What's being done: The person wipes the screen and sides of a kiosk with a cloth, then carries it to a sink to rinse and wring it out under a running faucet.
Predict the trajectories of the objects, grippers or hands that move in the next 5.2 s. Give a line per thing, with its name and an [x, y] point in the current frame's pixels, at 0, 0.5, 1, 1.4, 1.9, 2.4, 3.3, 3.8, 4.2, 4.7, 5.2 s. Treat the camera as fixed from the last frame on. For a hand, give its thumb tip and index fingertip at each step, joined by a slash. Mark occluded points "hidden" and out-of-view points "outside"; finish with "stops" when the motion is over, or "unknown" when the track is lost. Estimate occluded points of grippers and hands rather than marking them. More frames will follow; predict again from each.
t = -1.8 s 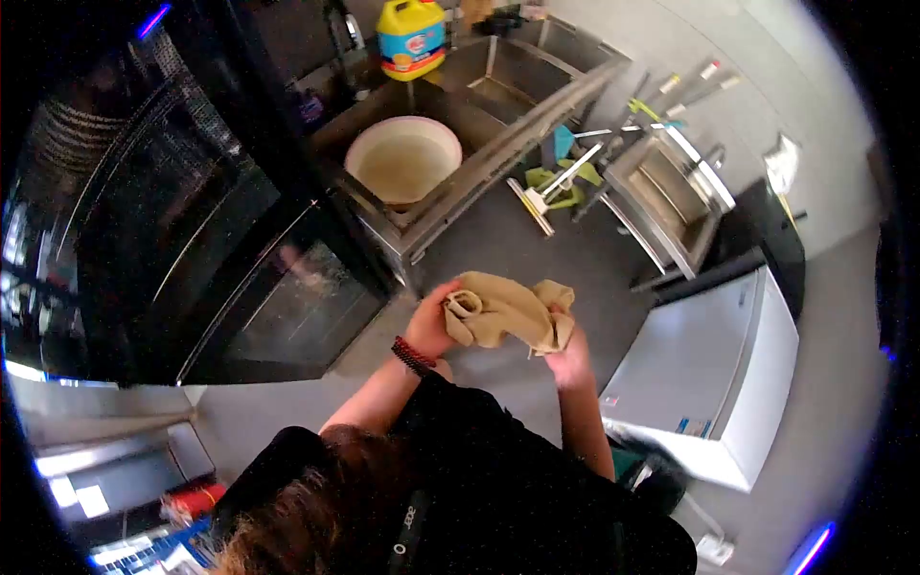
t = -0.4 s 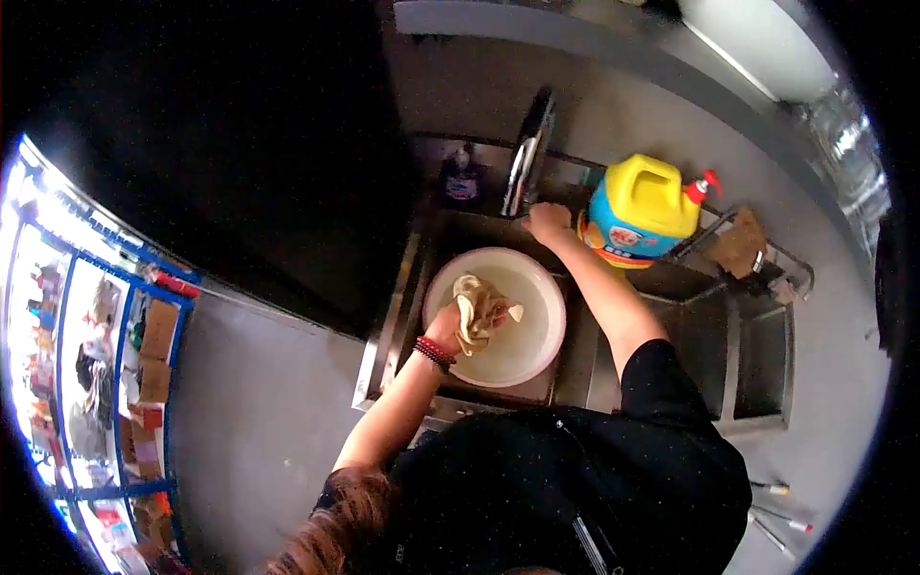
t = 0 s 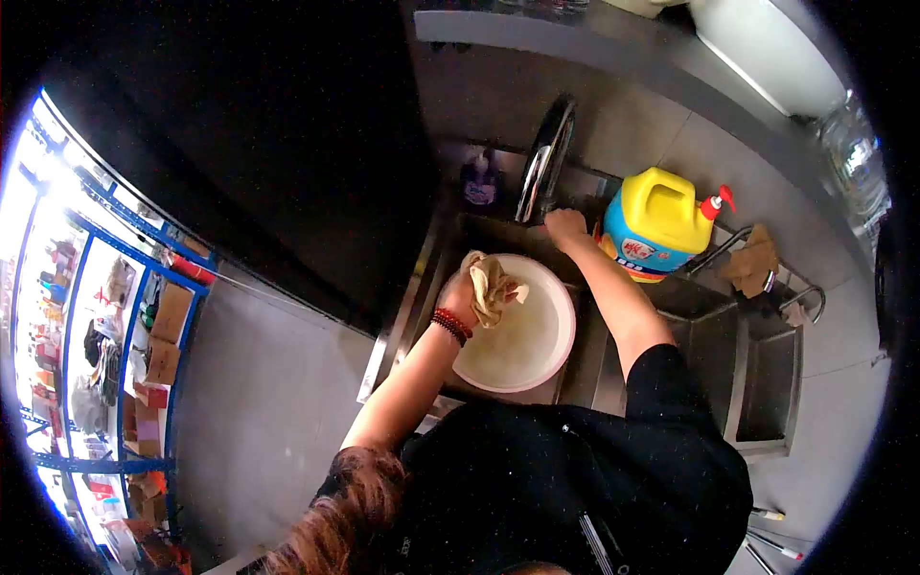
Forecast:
beige cloth: [493, 287] [511, 268] [490, 246] [528, 253] [496, 258] [511, 256] [509, 269] [509, 266] [497, 321] [508, 276] [505, 261]
left hand: [477, 261]/[497, 257] [497, 241]/[518, 246] [474, 239]/[494, 241] [490, 242]/[507, 240] [481, 244]/[497, 247] [490, 243]/[511, 243] [504, 264]/[498, 233] [497, 249]/[507, 246] [495, 248]/[501, 253] [496, 273]/[494, 264] [484, 221]/[495, 225]
right hand: [545, 227]/[555, 228] [543, 231]/[550, 231] [512, 252]/[511, 242] [466, 263]/[478, 268] [496, 237]/[505, 249] [468, 264]/[481, 276] [523, 267]/[523, 262] [499, 264]/[512, 256] [502, 245]/[503, 257] [522, 244]/[523, 256] [527, 262]/[524, 256]

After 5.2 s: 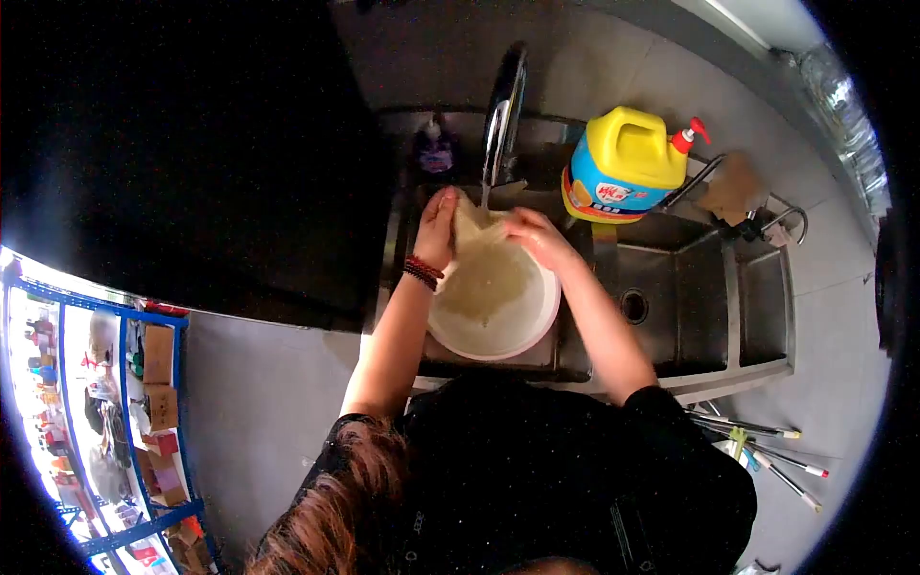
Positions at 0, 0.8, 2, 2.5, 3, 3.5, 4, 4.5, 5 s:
left hand: [448, 192]/[460, 193] [476, 211]/[475, 215] [466, 208]/[474, 208] [448, 186]/[477, 186] [423, 219]/[447, 219] [454, 213]/[476, 201] [456, 198]/[474, 209] [439, 202]/[471, 208] [456, 220]/[474, 203]
right hand: [502, 227]/[497, 220] [475, 202]/[481, 212] [447, 211]/[463, 219] [466, 193]/[473, 188] [469, 195]/[468, 191] [446, 241]/[461, 255] [498, 213]/[501, 207] [491, 226]/[486, 218] [444, 262]/[453, 250]

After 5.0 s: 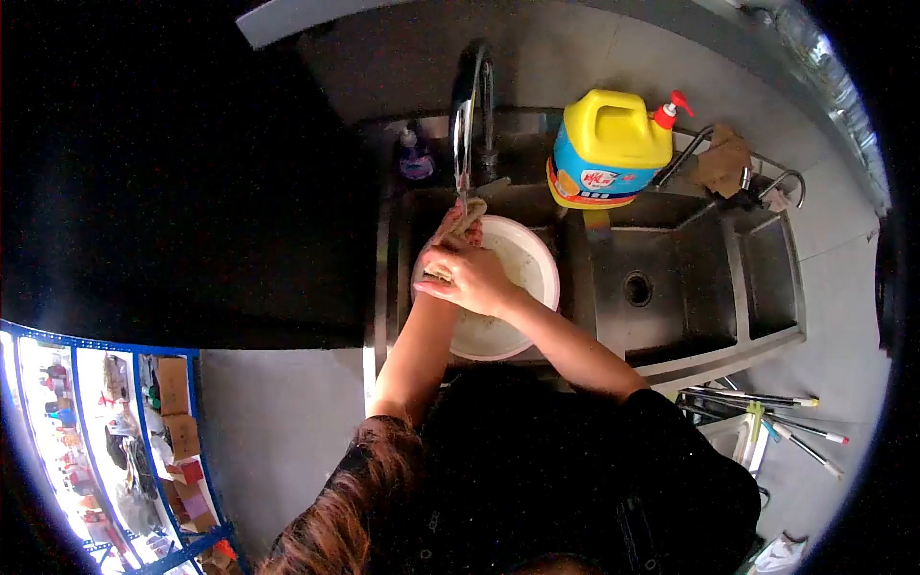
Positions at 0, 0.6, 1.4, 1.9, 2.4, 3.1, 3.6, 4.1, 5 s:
beige cloth: [463, 223] [479, 239] [476, 242] [473, 238] [468, 228] [453, 257] [459, 214] [488, 203] [460, 226]
left hand: [439, 227]/[456, 208] [446, 203]/[456, 203] [470, 201]/[485, 205] [444, 208]/[455, 214] [450, 189]/[451, 184] [431, 194]/[411, 187] [438, 225]/[465, 233] [440, 223]/[466, 210] [431, 214]/[462, 212]
right hand: [428, 273]/[436, 260] [487, 228]/[479, 233] [445, 267]/[460, 255] [474, 219]/[483, 213] [465, 243]/[464, 188] [449, 225]/[440, 213] [441, 222]/[454, 208] [429, 253]/[446, 256] [469, 235]/[466, 221]

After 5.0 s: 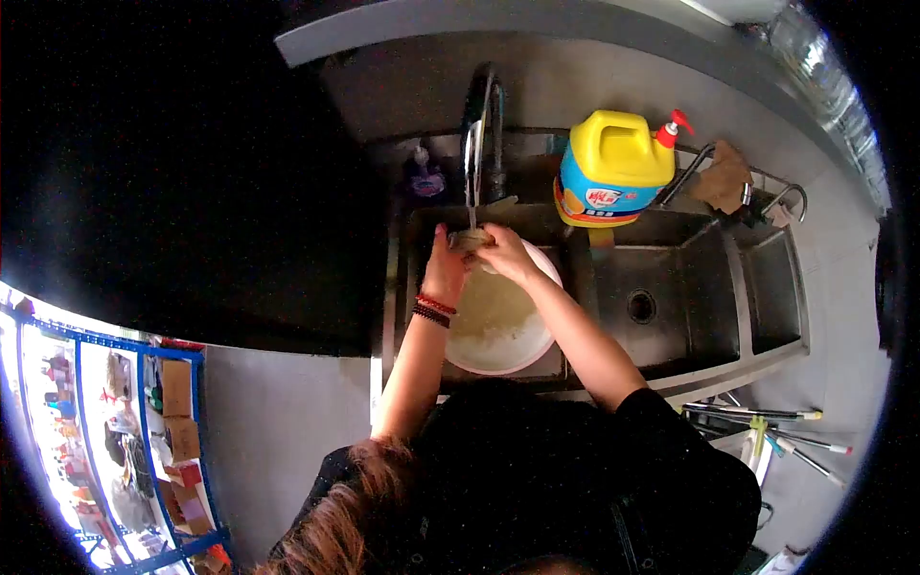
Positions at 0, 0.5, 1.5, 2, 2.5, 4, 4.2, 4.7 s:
beige cloth: [469, 241] [458, 258] [488, 238] [476, 245] [478, 253] [486, 289] stops
left hand: [442, 229]/[471, 228] [427, 270]/[449, 267] [461, 221]/[487, 216] [443, 241]/[497, 246] [458, 231]/[484, 227] [481, 265]/[495, 258] [462, 260]/[477, 255] [498, 291]/[497, 263]
right hand: [477, 250]/[474, 237] [471, 247]/[469, 233] [495, 279]/[500, 241] [485, 241]/[494, 223] [483, 277]/[479, 266] [501, 259]/[498, 251] [511, 260]/[510, 253] [483, 269]/[483, 254]

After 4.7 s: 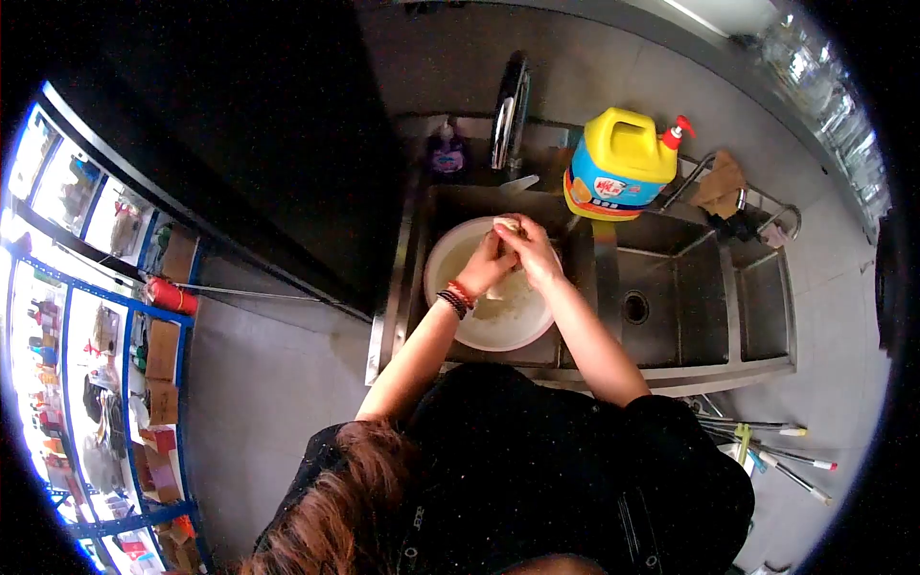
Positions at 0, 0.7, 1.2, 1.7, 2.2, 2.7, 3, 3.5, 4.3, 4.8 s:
left hand: [510, 253]/[510, 230] [513, 264]/[516, 256] [526, 261]/[529, 264] [507, 254]/[495, 240] [499, 240]/[514, 264] [497, 265]/[501, 241] [493, 249]/[495, 233] [502, 272]/[498, 254] [502, 236]/[520, 264] [510, 279]/[507, 280]
right hand: [499, 228]/[500, 217] [514, 227]/[503, 208] [507, 226]/[514, 221] [489, 233]/[489, 218] [516, 248]/[501, 232] [516, 244]/[504, 228] [506, 255]/[503, 239] [512, 280]/[501, 232] [514, 239]/[492, 231] [513, 249]/[508, 241]

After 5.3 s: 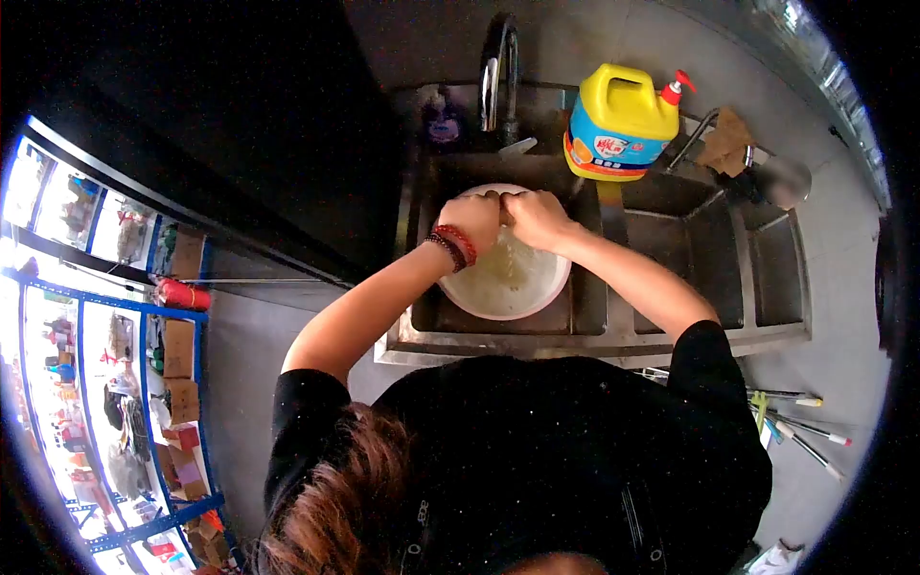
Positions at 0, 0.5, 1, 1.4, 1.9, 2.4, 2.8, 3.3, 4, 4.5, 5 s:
beige cloth: [502, 211] [505, 219] [518, 240] [520, 265] [457, 289] [251, 438] [203, 449] [143, 388] [137, 286] [145, 215] [144, 140]
left hand: [493, 218]/[488, 208] [499, 218]/[495, 203] [509, 237]/[507, 222] [518, 271]/[513, 261] [457, 308]/[432, 286] [238, 435]/[250, 432] [194, 455]/[195, 440] [140, 397]/[143, 384] [127, 287]/[130, 276] [140, 215]/[144, 214] [142, 122]/[143, 126]
right hand: [516, 218]/[512, 210] [496, 232]/[499, 222] [503, 255]/[509, 249] [512, 288]/[517, 280] [463, 308]/[446, 281] [247, 433]/[239, 426] [215, 433]/[213, 439] [164, 389]/[160, 373] [140, 273]/[142, 274] [143, 212]/[145, 208] [143, 145]/[142, 149]

